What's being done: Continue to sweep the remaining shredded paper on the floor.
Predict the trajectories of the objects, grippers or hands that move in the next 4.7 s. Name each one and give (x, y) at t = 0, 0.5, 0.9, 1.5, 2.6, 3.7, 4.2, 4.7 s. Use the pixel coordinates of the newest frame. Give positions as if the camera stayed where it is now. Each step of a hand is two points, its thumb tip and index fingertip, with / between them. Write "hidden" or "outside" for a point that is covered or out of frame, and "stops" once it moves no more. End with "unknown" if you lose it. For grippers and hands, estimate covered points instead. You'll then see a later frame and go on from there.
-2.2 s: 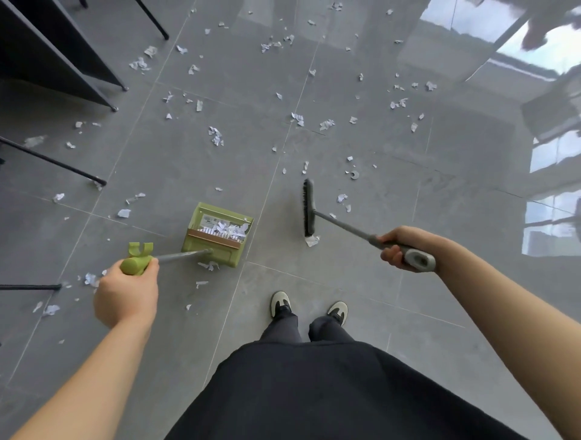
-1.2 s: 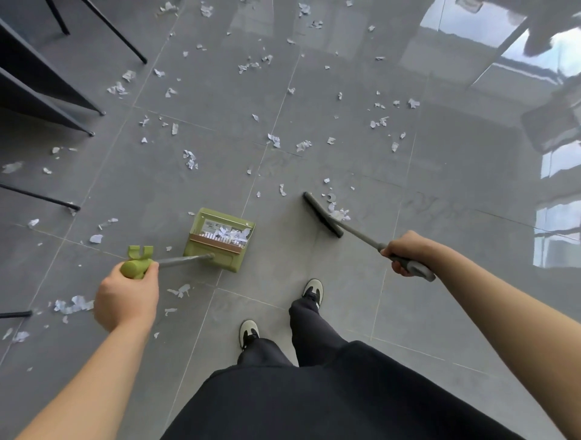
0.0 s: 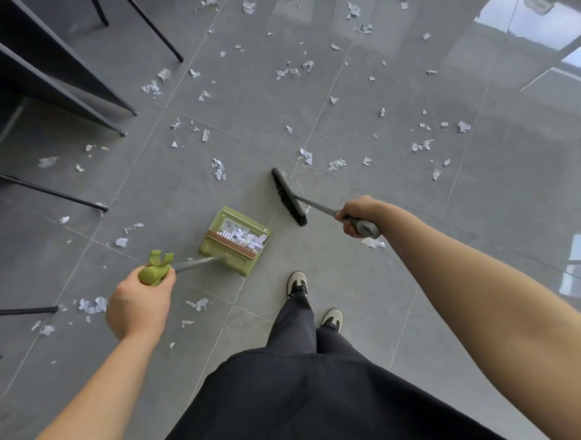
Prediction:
green long-handled dustpan: (231, 246) (253, 219) (280, 216) (298, 216) (312, 168) (403, 149) (404, 160) (420, 166)
grey broom: (320, 208) (360, 190) (409, 211) (420, 250) (386, 131) (498, 106) (505, 155) (540, 145)
shredded white paper scraps: (372, 242) (372, 242) (372, 242) (380, 233) (417, 117) (417, 117) (478, 156) (464, 172)
left hand: (169, 269)/(159, 285) (192, 232)/(183, 241) (218, 224)/(207, 227) (243, 216)/(232, 217) (262, 178)/(252, 184) (354, 151)/(339, 153) (361, 157)/(348, 161) (374, 161)/(360, 162)
right hand: (341, 220)/(342, 219) (375, 205)/(376, 202) (431, 225)/(428, 225) (458, 275)/(458, 278) (402, 142)/(402, 145) (518, 129)/(518, 132) (540, 180)/(545, 181) (575, 173)/(575, 180)

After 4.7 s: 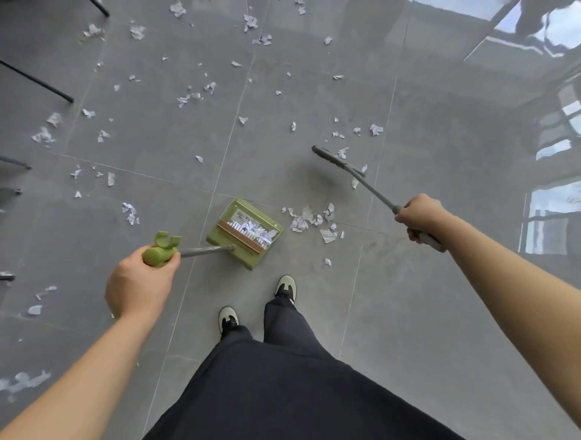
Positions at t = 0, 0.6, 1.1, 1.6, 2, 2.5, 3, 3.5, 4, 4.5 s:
green long-handled dustpan: (241, 239) (252, 239) (244, 246) (229, 254) (219, 257) (223, 248) (221, 243) (212, 241) (205, 223) (211, 187)
grey broom: (372, 190) (383, 207) (369, 258) (357, 292) (320, 271) (338, 252) (298, 265) (270, 277) (275, 254) (306, 213)
shredded white paper scraps: (313, 220) (313, 220) (315, 234) (301, 236) (280, 228) (277, 222) (259, 222) (221, 238) (229, 215) (229, 183)
left hand: (175, 251)/(163, 253) (197, 261)/(187, 254) (192, 254)/(183, 247) (181, 256)/(175, 246) (177, 257)/(172, 250) (180, 242)/(174, 238) (187, 230)/(181, 228) (176, 235)/(171, 230) (161, 218)/(157, 215) (161, 186)/(155, 188)
right hand: (404, 217)/(407, 223) (412, 232)/(416, 235) (409, 291)/(411, 296) (372, 323)/(369, 320) (332, 288)/(331, 289) (347, 279)/(347, 278) (317, 300)/(317, 305) (298, 311)/(301, 314) (299, 287)/(302, 290) (326, 238)/(330, 241)

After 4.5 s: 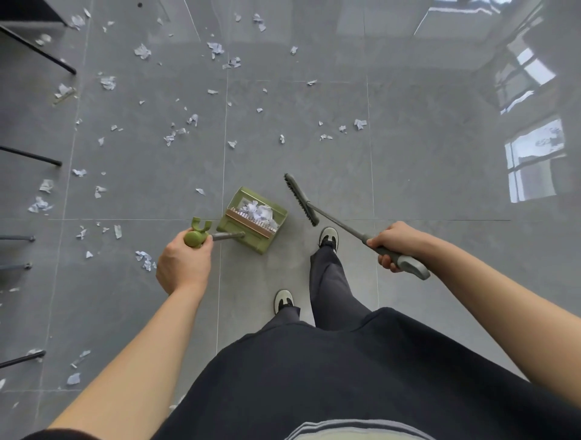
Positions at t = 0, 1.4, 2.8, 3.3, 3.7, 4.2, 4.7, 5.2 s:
green long-handled dustpan: (251, 224) (279, 132) (193, 198) (172, 205) (156, 231) (159, 241) (184, 189) (205, 142)
grey broom: (345, 227) (388, 90) (272, 186) (252, 147) (205, 166) (215, 166) (265, 114) (300, 115)
shredded white paper scraps: (258, 213) (275, 135) (202, 190) (184, 197) (166, 220) (168, 232) (187, 185) (206, 144)
left hand: (207, 235)/(201, 238) (228, 155)/(221, 167) (140, 229)/(138, 242) (122, 241)/(120, 254) (105, 273)/(104, 288) (113, 284)/(113, 300) (137, 231)/(133, 246) (161, 175)/(159, 191)
right hand: (371, 245)/(376, 247) (401, 107)/(401, 100) (280, 189)/(280, 186) (266, 163)/(266, 159) (230, 170)/(232, 168) (235, 160)/(234, 163) (285, 114)/(283, 116) (326, 103)/(327, 105)

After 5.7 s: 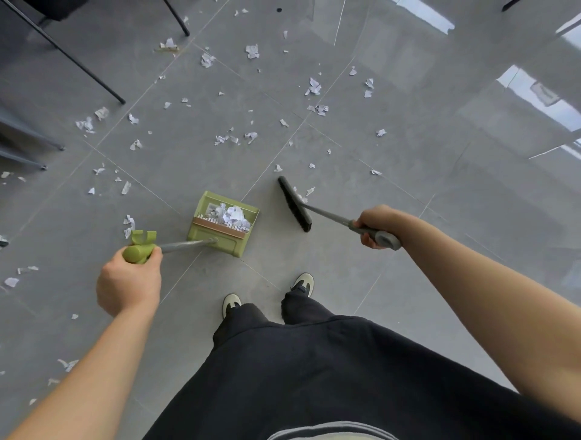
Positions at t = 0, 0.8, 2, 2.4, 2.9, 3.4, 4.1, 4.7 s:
green long-handled dustpan: (220, 229) (235, 169) (272, 125) (322, 103) (377, 73) (383, 59) (366, 46) (361, 68)
grey broom: (329, 215) (309, 154) (368, 130) (423, 96) (474, 84) (443, 74) (431, 16) (422, 45)
shredded white paper scraps: (229, 216) (244, 157) (280, 116) (329, 94) (384, 64) (390, 48) (371, 37) (366, 59)
left hand: (154, 249)/(143, 259) (183, 182)/(176, 192) (247, 138)/(233, 132) (306, 119)/(295, 122) (365, 89)/(349, 94) (372, 72)/(357, 74) (350, 68)/(340, 71) (346, 88)/(335, 94)
right hand: (358, 227)/(360, 230) (332, 160)/(331, 162) (398, 147)/(401, 151) (446, 107)/(450, 113) (486, 93)/(484, 92) (461, 81)/(458, 80) (437, 34)/(446, 20) (448, 59)/(448, 64)

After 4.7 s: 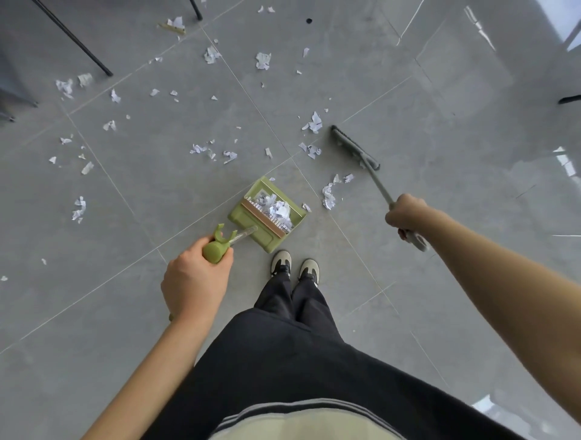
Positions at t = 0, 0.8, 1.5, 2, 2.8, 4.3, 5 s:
green long-handled dustpan: (264, 219) (256, 278) (253, 269) (244, 270) (212, 237) (233, 174) (198, 192)
grey broom: (379, 184) (386, 253) (326, 277) (312, 290) (332, 216) (324, 120) (301, 154)
shredded white paper scraps: (274, 209) (267, 269) (264, 261) (258, 268) (218, 224) (233, 161) (196, 177)
left hand: (229, 245)/(218, 243) (221, 300)/(214, 310) (235, 283)/(229, 276) (220, 286)/(214, 286) (179, 273)/(176, 278) (195, 230)/(193, 239) (164, 247)/(166, 256)
right hand: (397, 216)/(400, 217) (403, 283)/(405, 281) (350, 317)/(352, 310) (352, 325)/(356, 320) (355, 242)/(351, 242) (347, 136)/(348, 131) (313, 165)/(311, 156)

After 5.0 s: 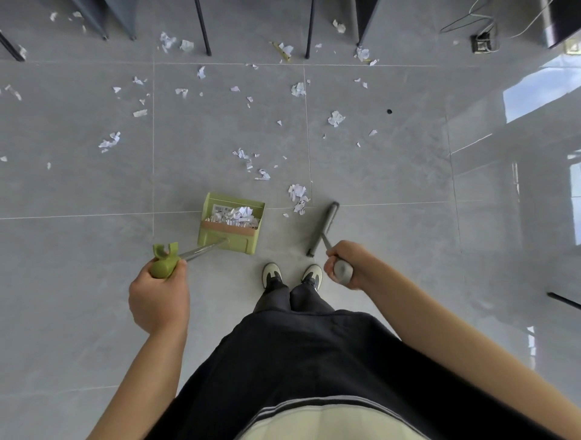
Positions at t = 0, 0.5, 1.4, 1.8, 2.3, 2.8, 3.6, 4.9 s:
green long-handled dustpan: (231, 228) (219, 226) (301, 129) (340, 102) (349, 94) (332, 91) (292, 118) (308, 164)
grey broom: (327, 243) (304, 203) (432, 117) (448, 75) (432, 90) (401, 87) (354, 68) (329, 91)
shredded white paper scraps: (236, 216) (224, 214) (307, 118) (344, 91) (353, 84) (336, 80) (294, 108) (308, 154)
left hand: (177, 260)/(174, 267) (170, 255)/(168, 261) (260, 157)/(255, 164) (302, 129)/(297, 139) (314, 120)/(307, 127) (293, 116)/(286, 120) (262, 153)/(262, 164) (295, 207)/(306, 211)
right hand: (331, 258)/(334, 250) (311, 221)/(315, 217) (433, 129)/(437, 121) (451, 93)/(451, 86) (437, 118)/(440, 117) (417, 97)/(418, 95) (369, 92)/(368, 91) (355, 104)/(354, 99)

